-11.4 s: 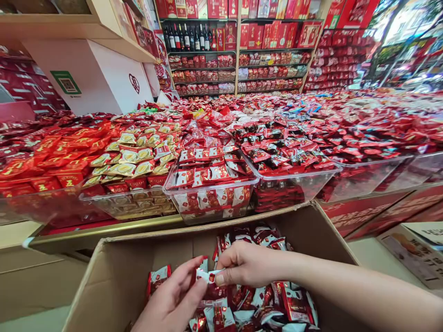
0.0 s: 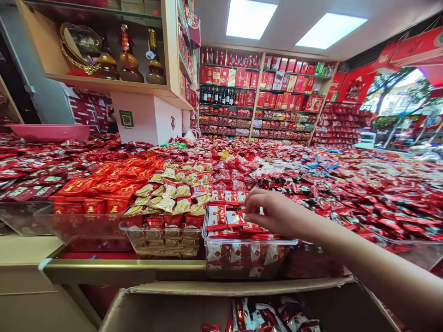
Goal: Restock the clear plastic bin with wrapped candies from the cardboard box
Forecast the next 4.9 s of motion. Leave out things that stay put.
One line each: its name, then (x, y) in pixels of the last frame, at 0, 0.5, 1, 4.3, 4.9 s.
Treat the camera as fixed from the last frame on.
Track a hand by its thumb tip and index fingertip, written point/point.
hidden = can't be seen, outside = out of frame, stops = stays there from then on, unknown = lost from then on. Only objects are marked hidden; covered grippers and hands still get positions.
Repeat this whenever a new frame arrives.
red and white wrapped candy: hidden hidden hidden outside (224, 222)

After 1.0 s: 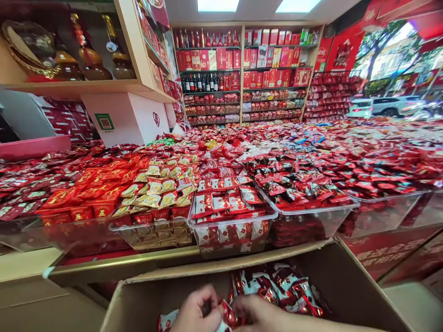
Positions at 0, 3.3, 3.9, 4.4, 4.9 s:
red and white wrapped candy: hidden (229, 303) (204, 210) (199, 221) (202, 222)
right hand: outside/(232, 330) (238, 307)/(241, 306) (210, 207)/(212, 207) (206, 221)/(214, 223) (209, 221)/(212, 223)

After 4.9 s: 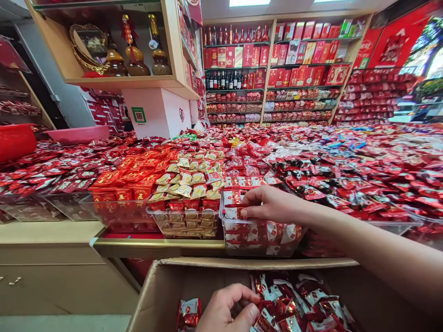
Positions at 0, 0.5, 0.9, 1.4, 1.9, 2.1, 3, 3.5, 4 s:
red and white wrapped candy: hidden hidden hidden (251, 311) (250, 317) (254, 326) (253, 208) stops
left hand: (255, 306)/(259, 304) (227, 326)/(234, 320) (224, 318)/(228, 297) outside/(263, 330) (247, 294)/(252, 281) (265, 318)/(258, 282) (257, 314)/(257, 300) (255, 310)/(255, 300) (227, 316)/(227, 295)
right hand: (243, 213)/(244, 216) outside (271, 325)/(271, 320) (261, 303)/(269, 306) outside (265, 323)/(260, 298) (265, 204)/(267, 207) (278, 200)/(277, 202) (308, 311)/(301, 310)

